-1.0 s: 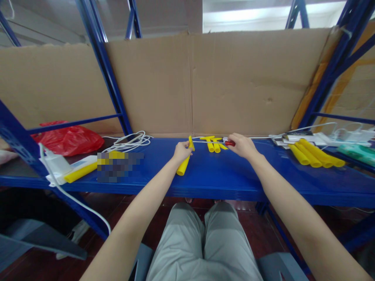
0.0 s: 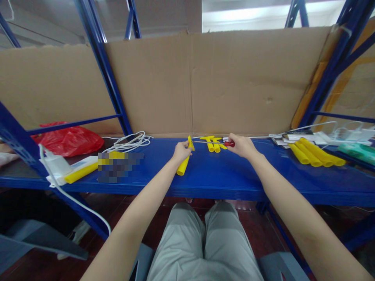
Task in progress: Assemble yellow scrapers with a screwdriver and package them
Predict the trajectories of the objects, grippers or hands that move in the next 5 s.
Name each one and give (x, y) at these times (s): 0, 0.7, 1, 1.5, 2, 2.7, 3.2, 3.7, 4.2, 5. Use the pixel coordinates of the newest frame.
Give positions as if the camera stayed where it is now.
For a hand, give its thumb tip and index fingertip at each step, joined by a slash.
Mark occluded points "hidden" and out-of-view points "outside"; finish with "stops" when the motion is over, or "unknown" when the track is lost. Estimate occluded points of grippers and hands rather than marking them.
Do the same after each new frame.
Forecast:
red-handled screwdriver: (222, 144) (222, 144) (222, 144) (221, 145) (221, 147) (220, 148) (220, 147) (221, 146) (223, 148) (232, 151)
right hand: (227, 145)/(228, 143) (226, 145)/(228, 143) (227, 144)/(228, 145) (225, 148)/(226, 148) (224, 150)/(226, 151) (223, 152)/(227, 156) (223, 152)/(225, 151) (224, 149)/(225, 151) (226, 151)/(229, 154) (237, 154)/(236, 155)

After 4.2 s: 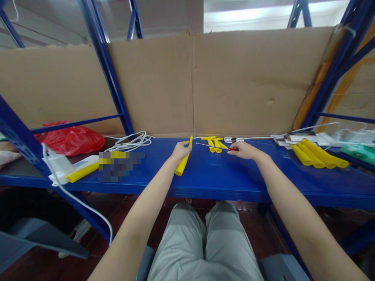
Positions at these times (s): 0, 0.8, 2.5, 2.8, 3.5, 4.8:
yellow plastic scraper: (185, 162) (184, 163) (193, 160) (197, 160) stops
red-handled screwdriver: (224, 148) (233, 152) (245, 154) stops
right hand: (228, 151)/(230, 154) (239, 154)/(237, 155) unknown

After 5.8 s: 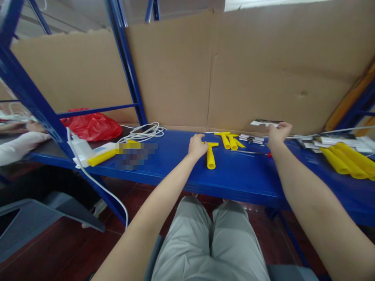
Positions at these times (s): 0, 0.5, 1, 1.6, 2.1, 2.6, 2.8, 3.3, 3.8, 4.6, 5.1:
yellow plastic scraper: (210, 155) (210, 155) (209, 155) (206, 145) (201, 142) (198, 135) (212, 145) (217, 148) (221, 150) (222, 153) (227, 157)
black and white packaging card: (267, 123) (272, 119) (264, 122) (231, 127) (216, 139) (210, 142) (209, 139) (211, 139) (213, 136) (213, 139) (215, 138)
left hand: (204, 142)/(205, 136) (204, 142)/(206, 140) (214, 152)/(205, 158) (208, 140)/(210, 142) (200, 136)/(202, 136) (202, 133)/(206, 134) (200, 135)/(206, 134) (205, 137)/(206, 135) (204, 135)/(205, 135) (200, 131)/(204, 134) (205, 134)/(207, 135)
right hand: (268, 127)/(280, 124) (275, 124)/(281, 124) (275, 124)/(277, 125) (242, 127)/(244, 127) (227, 135)/(228, 135) (220, 141)/(223, 140) (220, 141)/(223, 140) (221, 139)/(225, 140) (222, 137)/(226, 139) (224, 140)/(227, 139) (223, 137)/(228, 139)

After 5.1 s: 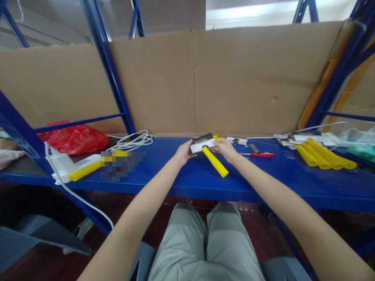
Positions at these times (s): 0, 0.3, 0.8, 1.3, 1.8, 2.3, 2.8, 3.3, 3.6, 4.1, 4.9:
yellow plastic scraper: (213, 160) (216, 162) (215, 162) (211, 161) (213, 164) (214, 164) (214, 161) (235, 140) (282, 132) (286, 152) hidden
black and white packaging card: (203, 143) (203, 143) (202, 144) (201, 144) (198, 146) (201, 143) (205, 139) (230, 119) (290, 112) (283, 138) (274, 138)
left hand: (192, 139)/(195, 141) (199, 144)/(199, 143) (196, 146)/(194, 142) (193, 145)/(190, 140) (192, 145)/(189, 140) (192, 142)/(189, 138) (194, 140)/(189, 137) (192, 140)/(187, 138) (194, 142)/(189, 140) (195, 146)/(192, 142) (197, 147)/(195, 143)
right hand: (209, 141)/(214, 142) (210, 141)/(213, 142) (211, 142)/(214, 141) (203, 149)/(212, 143) (203, 158)/(203, 149) (204, 157)/(200, 147) (206, 154)/(200, 142) (228, 132)/(224, 122) (277, 123)/(282, 115) (277, 146)/(279, 142) (277, 145)/(273, 144)

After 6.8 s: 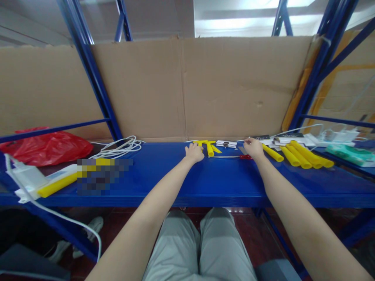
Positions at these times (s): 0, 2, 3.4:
yellow plastic scraper: (200, 146) (194, 156) (189, 164)
left hand: (201, 152)/(203, 149) (191, 158)/(194, 153) (193, 164)/(197, 154)
right hand: (245, 143)/(243, 141) (239, 151)/(246, 149) (248, 145)/(248, 146)

